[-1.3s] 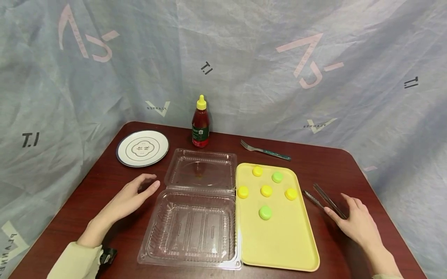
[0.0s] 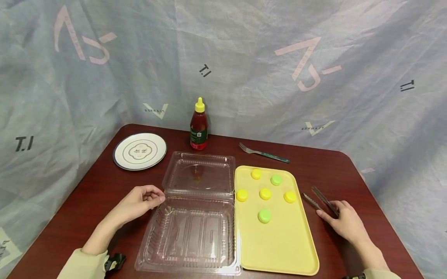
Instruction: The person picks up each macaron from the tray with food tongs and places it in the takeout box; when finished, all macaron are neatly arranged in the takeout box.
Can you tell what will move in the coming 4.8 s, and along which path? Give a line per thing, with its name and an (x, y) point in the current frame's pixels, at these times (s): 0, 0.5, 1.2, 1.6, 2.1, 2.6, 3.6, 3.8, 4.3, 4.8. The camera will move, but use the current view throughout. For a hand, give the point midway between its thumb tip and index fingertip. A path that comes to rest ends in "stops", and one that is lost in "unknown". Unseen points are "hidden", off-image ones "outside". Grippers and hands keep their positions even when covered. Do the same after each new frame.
metal food tongs: (323, 205) (322, 205) (327, 200) (327, 195) (321, 191) (311, 197) (307, 200) (307, 200) (306, 197) (298, 192)
yellow macaron: (290, 197) (290, 197) (290, 197) (290, 197) (290, 197) (290, 197) (290, 197) (290, 196) (288, 194) (279, 188)
right hand: (326, 208) (326, 208) (329, 203) (332, 198) (325, 197) (316, 202) (311, 207) (310, 206) (309, 205) (300, 199)

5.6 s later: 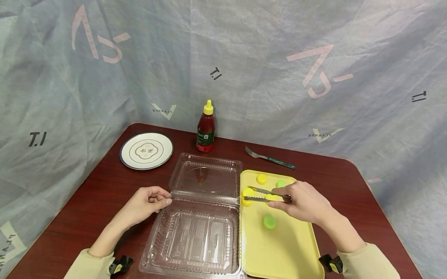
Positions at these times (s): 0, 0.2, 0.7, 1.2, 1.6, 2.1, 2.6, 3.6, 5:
metal food tongs: (267, 197) (259, 197) (240, 202) (223, 208) (212, 212) (204, 217) (200, 219) (200, 219) (225, 206)
yellow macaron: (249, 193) (239, 195) (221, 203) (205, 209) (194, 214) (187, 219) stops
right hand: (272, 201) (263, 202) (245, 207) (230, 211) (219, 216) (211, 219) (206, 220) (207, 221) (232, 211)

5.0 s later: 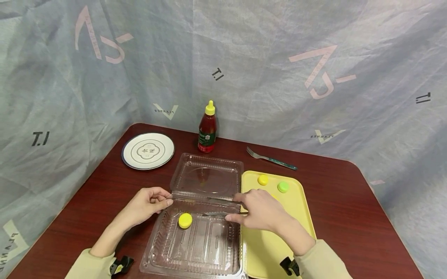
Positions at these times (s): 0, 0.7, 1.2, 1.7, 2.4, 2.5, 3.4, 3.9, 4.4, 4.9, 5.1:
metal food tongs: (226, 207) (266, 202) (282, 211) (288, 218) (290, 225) (290, 226) (290, 226) (290, 226) (291, 225) (291, 222) (291, 220)
right hand: (233, 212) (273, 210) (289, 219) (295, 225) (297, 233) (296, 233) (296, 235) (299, 237) (300, 235) (300, 232) (301, 232)

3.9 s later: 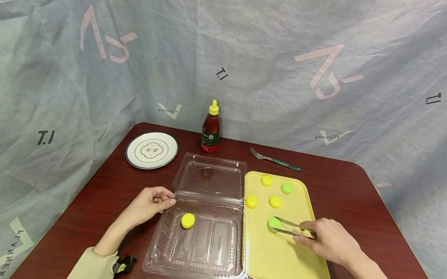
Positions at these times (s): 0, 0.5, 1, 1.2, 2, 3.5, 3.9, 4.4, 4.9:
metal food tongs: (293, 228) (295, 227) (295, 224) (295, 222) (290, 216) (267, 206) (255, 208) (238, 212) (223, 220)
green macaron: (275, 225) (275, 224) (276, 220) (275, 219) (271, 213) (246, 205) (235, 208) (219, 215) (205, 222)
right hand: (303, 239) (303, 238) (304, 234) (305, 234) (300, 226) (276, 215) (266, 216) (245, 218) (238, 226)

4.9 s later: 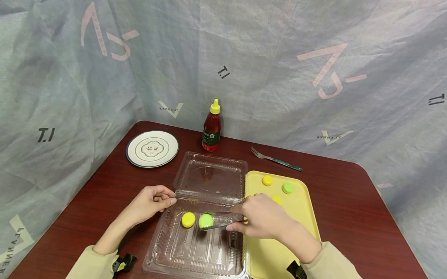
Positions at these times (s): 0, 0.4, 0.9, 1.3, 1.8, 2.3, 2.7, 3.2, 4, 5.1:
metal food tongs: (223, 220) (214, 225) (207, 233) (202, 238) (200, 241) (199, 242) (199, 240) (205, 235) (227, 214) (268, 198)
green macaron: (206, 222) (197, 229) (190, 237) (185, 244) (183, 246) stops
right hand: (239, 226) (230, 231) (221, 237) (215, 242) (212, 245) (211, 246) (210, 245) (214, 239) (237, 223) (273, 205)

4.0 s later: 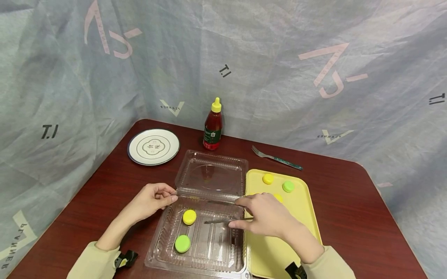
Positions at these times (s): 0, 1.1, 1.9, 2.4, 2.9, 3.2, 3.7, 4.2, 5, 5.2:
metal food tongs: (228, 212) (269, 196) (288, 198) (291, 201) (294, 203) (295, 204) (295, 204) (295, 204) (293, 200) (291, 199)
right hand: (238, 221) (274, 203) (294, 206) (296, 208) (299, 210) stops

